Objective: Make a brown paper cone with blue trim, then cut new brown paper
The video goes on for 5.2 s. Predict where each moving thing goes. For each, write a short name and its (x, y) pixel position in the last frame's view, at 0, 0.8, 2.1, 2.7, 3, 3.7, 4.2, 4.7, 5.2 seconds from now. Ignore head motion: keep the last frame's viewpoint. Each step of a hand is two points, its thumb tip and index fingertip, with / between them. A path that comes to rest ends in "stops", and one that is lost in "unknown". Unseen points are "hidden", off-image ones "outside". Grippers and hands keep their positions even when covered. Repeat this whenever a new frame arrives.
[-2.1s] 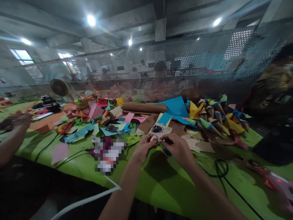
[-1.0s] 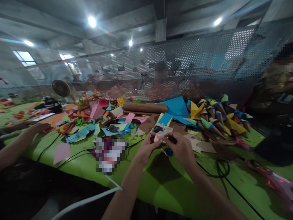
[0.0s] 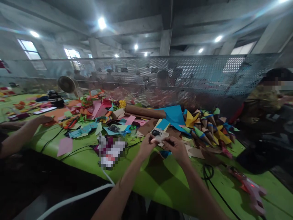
plastic-wrapped pale pink clay lump: (158, 139) (159, 139) (156, 142) (156, 142) (157, 138) (156, 135) (157, 134) (158, 136) (140, 133)
left hand: (159, 143)/(155, 141) (161, 144)/(160, 140) (158, 146)/(157, 145) (157, 147)/(158, 143) (159, 141)/(158, 140) (158, 139)/(159, 142) (158, 140)/(157, 142) (158, 141)/(158, 143) (145, 134)/(143, 137)

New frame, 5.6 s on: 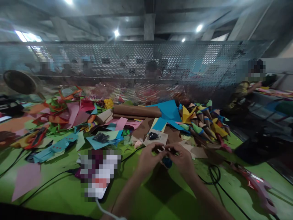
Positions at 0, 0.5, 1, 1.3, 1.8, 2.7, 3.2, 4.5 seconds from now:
small strip of pale pink clay: (164, 149) (160, 148) (160, 150) (160, 150) (161, 150) (159, 147) (159, 146) (162, 147)
left hand: (164, 151)/(164, 147) (159, 148)/(159, 146) (158, 146)/(157, 146) (159, 145)/(157, 145) (162, 147)/(159, 147) (162, 150)/(163, 149) (163, 148)/(162, 150) (161, 148)/(160, 146)
right hand: (167, 150)/(164, 148) (163, 152)/(160, 148) (164, 151)/(160, 148) (164, 151)/(160, 147) (163, 151)/(159, 149) (163, 151)/(157, 142) (163, 151)/(159, 141) (169, 146)/(167, 141)

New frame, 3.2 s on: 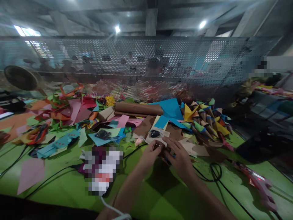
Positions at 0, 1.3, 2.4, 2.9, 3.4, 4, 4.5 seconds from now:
small strip of pale pink clay: (161, 144) (165, 144) hidden hidden (159, 164) (169, 158) (177, 156)
left hand: (166, 145)/(164, 147) (163, 145)/(163, 143) (161, 151)/(167, 136) (153, 153)/(163, 136) (144, 149)/(159, 142) (155, 146)/(159, 141) (166, 164)/(165, 154)
right hand: (166, 148)/(161, 138) (172, 144)/(170, 138) (158, 156)/(159, 132) (151, 154)/(153, 133) (164, 142)/(161, 126) (169, 158)/(169, 157) (181, 158)/(181, 157)

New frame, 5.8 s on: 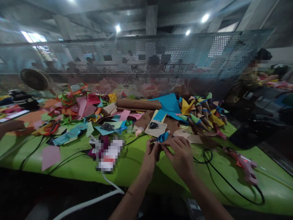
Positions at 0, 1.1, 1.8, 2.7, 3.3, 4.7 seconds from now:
small strip of pale pink clay: (158, 142) (161, 148) (161, 148) (156, 140) (157, 122) (158, 123)
brown paper cone with blue top: (160, 141) (161, 148) (160, 148) (156, 141) (156, 122) (158, 121)
left hand: (159, 142)/(158, 142) (157, 143)/(158, 144) (155, 142)/(160, 147) (153, 138)/(158, 139) (153, 121)/(154, 124) (159, 126)/(155, 120)
right hand: (163, 144)/(163, 146) (166, 148)/(170, 146) (168, 147)/(169, 147) (164, 154)/(163, 140) (160, 142)/(156, 134) (162, 136)/(159, 128)

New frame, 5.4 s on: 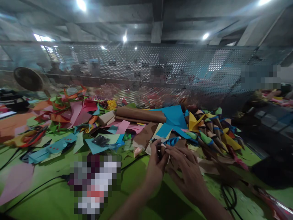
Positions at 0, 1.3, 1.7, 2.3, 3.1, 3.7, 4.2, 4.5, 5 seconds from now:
brown paper cone with blue top: (166, 145) (161, 144) stops
left hand: (168, 152)/(162, 141) (159, 144)/(161, 146) (159, 145)/(160, 146) (160, 144)/(160, 148) (159, 144)/(160, 146) (159, 144)/(161, 146) stops
right hand: (170, 165)/(167, 151) (166, 168)/(160, 156) (167, 168)/(162, 155) (168, 169)/(164, 154) (169, 167)/(166, 152) (168, 166)/(165, 152) (167, 167)/(165, 152) (169, 166)/(168, 150) (169, 168)/(166, 153)

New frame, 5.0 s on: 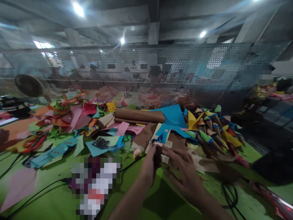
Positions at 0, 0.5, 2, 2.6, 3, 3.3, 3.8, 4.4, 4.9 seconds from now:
right hand: (168, 168)/(164, 152) (168, 165)/(163, 150) (167, 166)/(162, 152) (169, 165)/(164, 151) (169, 165)/(165, 150) (170, 164)/(166, 149) (169, 165)/(162, 151) (169, 165)/(163, 150) (171, 163)/(167, 148)

